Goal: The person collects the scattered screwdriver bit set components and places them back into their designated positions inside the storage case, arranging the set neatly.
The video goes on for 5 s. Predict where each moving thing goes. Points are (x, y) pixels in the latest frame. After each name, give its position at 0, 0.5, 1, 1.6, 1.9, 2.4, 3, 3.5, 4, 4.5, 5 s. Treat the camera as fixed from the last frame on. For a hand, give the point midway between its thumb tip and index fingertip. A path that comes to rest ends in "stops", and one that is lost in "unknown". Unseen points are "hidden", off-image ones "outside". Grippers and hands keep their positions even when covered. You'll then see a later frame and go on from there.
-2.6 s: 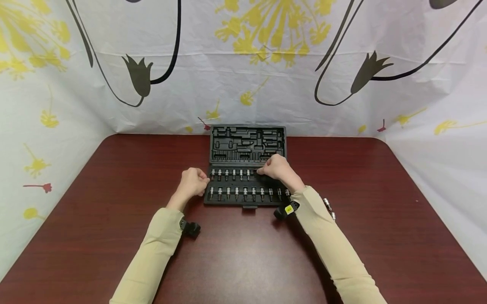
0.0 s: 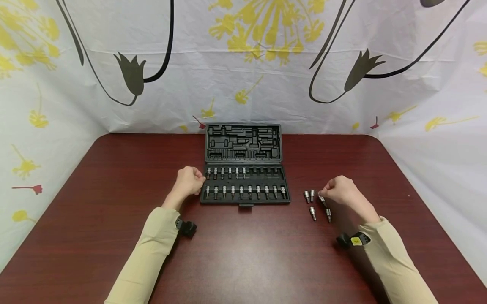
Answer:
silver socket bit: (323, 200) (323, 202) (322, 201) (312, 190) (306, 185) (296, 180) (285, 175) (275, 173) (266, 173) (257, 171) (253, 171)
right hand: (326, 196) (327, 200) (326, 199) (318, 187) (313, 184) (302, 178) (293, 173) (282, 171) (273, 170) (264, 168) (259, 167)

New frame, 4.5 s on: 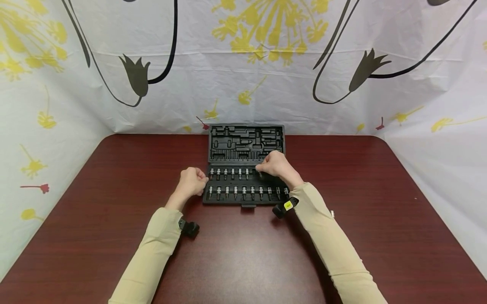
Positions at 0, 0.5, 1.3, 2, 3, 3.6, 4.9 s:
right hand: (267, 168) (262, 167) (260, 169) (261, 170) (273, 169) (284, 177) (313, 191)

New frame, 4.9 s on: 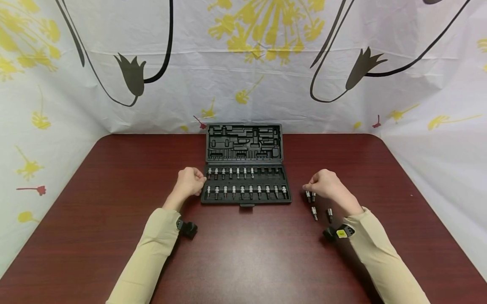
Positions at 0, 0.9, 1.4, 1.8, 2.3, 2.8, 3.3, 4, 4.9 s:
silver socket bit: (308, 196) (307, 197) (306, 196) (303, 194) (293, 184) (286, 178) (277, 173) (265, 171) (260, 173)
right hand: (311, 189) (312, 196) (310, 195) (308, 193) (301, 182) (294, 175) (284, 170) (273, 167) (266, 168)

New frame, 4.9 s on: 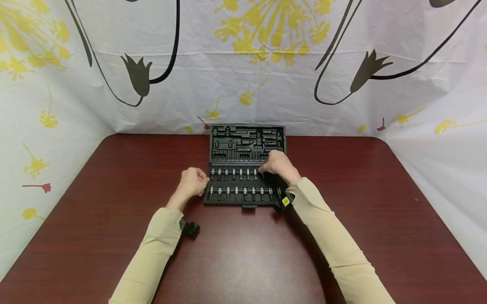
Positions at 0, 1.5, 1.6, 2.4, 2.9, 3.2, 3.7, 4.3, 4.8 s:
right hand: (269, 169) (271, 170) (274, 170) (289, 179) (303, 184) (311, 188) (320, 195) (323, 199) (320, 196)

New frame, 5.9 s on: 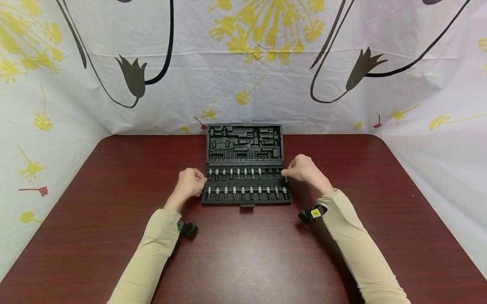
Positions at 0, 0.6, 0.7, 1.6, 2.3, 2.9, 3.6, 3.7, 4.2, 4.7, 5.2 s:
silver socket bit: (285, 177) (276, 174) (275, 173) (267, 173) stops
right hand: (292, 175) (283, 170) (282, 170) (272, 168) (274, 168) (277, 167) (288, 174) (290, 175) (302, 181) (316, 194) (321, 209)

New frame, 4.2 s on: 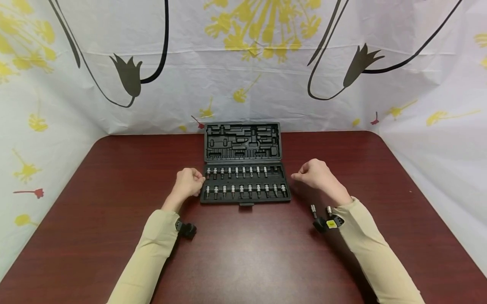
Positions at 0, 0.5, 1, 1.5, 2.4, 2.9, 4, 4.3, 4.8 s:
silver socket bit: (314, 210) (314, 210) (314, 210) (314, 211) (298, 186) (288, 178) (272, 171) stops
right hand: (301, 179) (315, 191) (320, 206) (319, 209) (305, 184) (296, 176) (278, 167) stops

